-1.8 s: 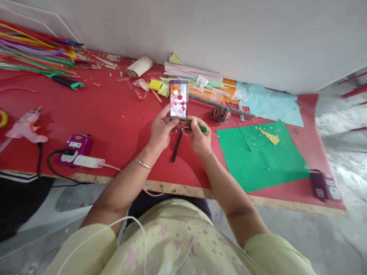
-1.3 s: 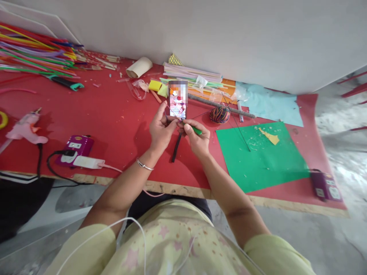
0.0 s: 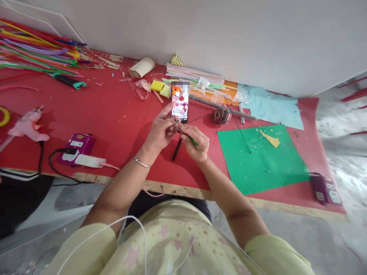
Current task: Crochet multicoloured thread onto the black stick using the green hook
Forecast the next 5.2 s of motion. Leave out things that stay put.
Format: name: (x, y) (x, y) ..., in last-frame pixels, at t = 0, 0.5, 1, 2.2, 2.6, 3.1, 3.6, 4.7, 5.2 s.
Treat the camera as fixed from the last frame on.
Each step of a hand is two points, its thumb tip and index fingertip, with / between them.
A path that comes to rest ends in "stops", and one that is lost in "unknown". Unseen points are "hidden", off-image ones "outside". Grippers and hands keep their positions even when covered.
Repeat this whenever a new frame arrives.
green crochet hook: (193, 141) (196, 141) (196, 139) (198, 136) (201, 134) (198, 134) (200, 133) (196, 138) (204, 133)
right hand: (181, 137)/(178, 130) (184, 135)/(178, 130) (187, 135)/(182, 129) (189, 131)/(185, 126) (191, 128)/(188, 123) (189, 129)/(186, 125) (190, 129)/(187, 127) (186, 134)/(182, 127) (192, 128)/(190, 125)

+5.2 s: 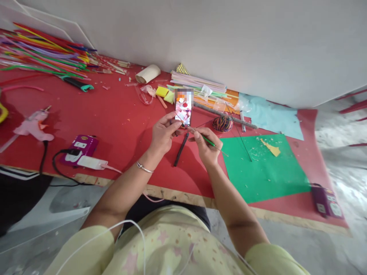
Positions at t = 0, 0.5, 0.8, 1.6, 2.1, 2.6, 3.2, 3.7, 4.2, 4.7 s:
green crochet hook: (206, 140) (208, 140) (206, 139) (207, 138) (207, 139) (207, 139) (207, 136) (206, 136) (210, 132) (209, 130)
left hand: (183, 122)/(177, 112) (188, 127)/(183, 119) (189, 129)/(185, 121) (191, 131)/(187, 121) (191, 130)/(186, 122) (191, 131)/(187, 122) (189, 132)/(187, 121) (190, 131)/(186, 121) (187, 126)/(182, 118) (186, 126)/(182, 118)
right hand: (195, 134)/(194, 131) (203, 131)/(195, 130) (192, 131)/(191, 131) (193, 133)/(191, 134) (192, 132)/(191, 131) (192, 132)/(190, 133) (192, 131)/(191, 134) (190, 133)/(190, 135) (231, 121)/(209, 127) (227, 122)/(208, 128)

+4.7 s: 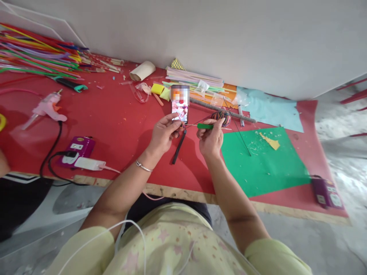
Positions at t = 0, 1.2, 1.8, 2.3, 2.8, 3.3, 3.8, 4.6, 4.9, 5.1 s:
right hand: (224, 117)/(205, 123) (222, 118)/(204, 123) (216, 116)/(199, 122) (203, 117)/(200, 122) (204, 117)/(201, 123) (207, 118)/(204, 123) (205, 118)/(202, 124) (205, 118)/(202, 123) (204, 119)/(201, 124) (208, 118)/(202, 124)

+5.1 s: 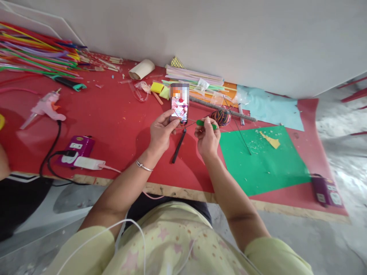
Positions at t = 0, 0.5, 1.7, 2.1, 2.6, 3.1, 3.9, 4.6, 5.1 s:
green crochet hook: (205, 125) (197, 133) (194, 136) (211, 137) (207, 130) (207, 131) (195, 134) (203, 129) (204, 130)
left hand: (180, 120)/(174, 111) (184, 125)/(180, 114) (185, 126)/(181, 117) (182, 122)/(179, 118) (181, 121)/(178, 117) (182, 122)/(178, 118) (185, 124)/(181, 121) (187, 125)/(187, 120) (184, 122)/(185, 114)
right hand: (208, 116)/(202, 122) (188, 128)/(186, 123) (187, 131)/(184, 129) (208, 125)/(196, 123) (214, 124)/(199, 124) (211, 125)/(199, 126) (185, 130)/(184, 124) (191, 125)/(193, 122) (191, 127)/(193, 125)

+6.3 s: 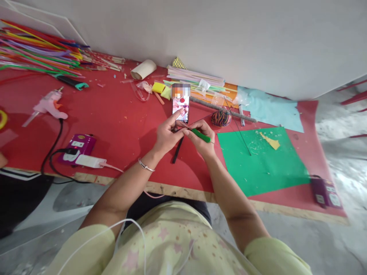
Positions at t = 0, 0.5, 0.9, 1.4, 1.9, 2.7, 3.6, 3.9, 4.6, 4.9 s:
green crochet hook: (200, 135) (199, 135) (198, 133) (203, 130) (204, 134) (200, 132) (199, 130) (200, 132) (198, 130) (203, 126)
left hand: (189, 131)/(184, 110) (184, 122)/(181, 108) (181, 122)/(179, 106) (183, 126)/(181, 105) (187, 123)/(182, 107) (185, 124)/(176, 105) (185, 122)/(175, 106) (186, 124)/(176, 106) (186, 123)/(176, 106) (188, 131)/(185, 112)
right hand: (185, 131)/(190, 129) (185, 131)/(189, 130) (186, 132)/(186, 124) (191, 126)/(191, 122) (190, 126)/(189, 128) (188, 128)/(188, 124) (192, 125)/(190, 121) (191, 126)/(190, 123) (193, 124)/(192, 122) (201, 119)/(195, 122)

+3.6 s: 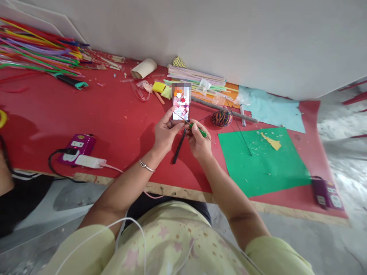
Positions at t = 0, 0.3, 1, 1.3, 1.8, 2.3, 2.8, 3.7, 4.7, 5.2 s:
green crochet hook: (200, 130) (201, 132) (198, 131) (204, 126) (203, 126) (201, 130) (204, 128) (206, 128) (207, 124) (207, 124)
left hand: (186, 122)/(175, 106) (187, 124)/(176, 106) (186, 123)/(177, 106) (188, 131)/(186, 111) (190, 132)/(188, 117) (190, 133)/(188, 116) (188, 132)/(188, 115) (186, 133)/(187, 118) stops
right hand: (192, 125)/(190, 121) (191, 126)/(190, 123) (194, 124)/(193, 122) (201, 119)/(196, 122) (200, 121)/(193, 125) (191, 128)/(189, 126) (195, 124)/(196, 123) (199, 124)/(196, 126) (203, 117)/(197, 124) (204, 116)/(198, 123)

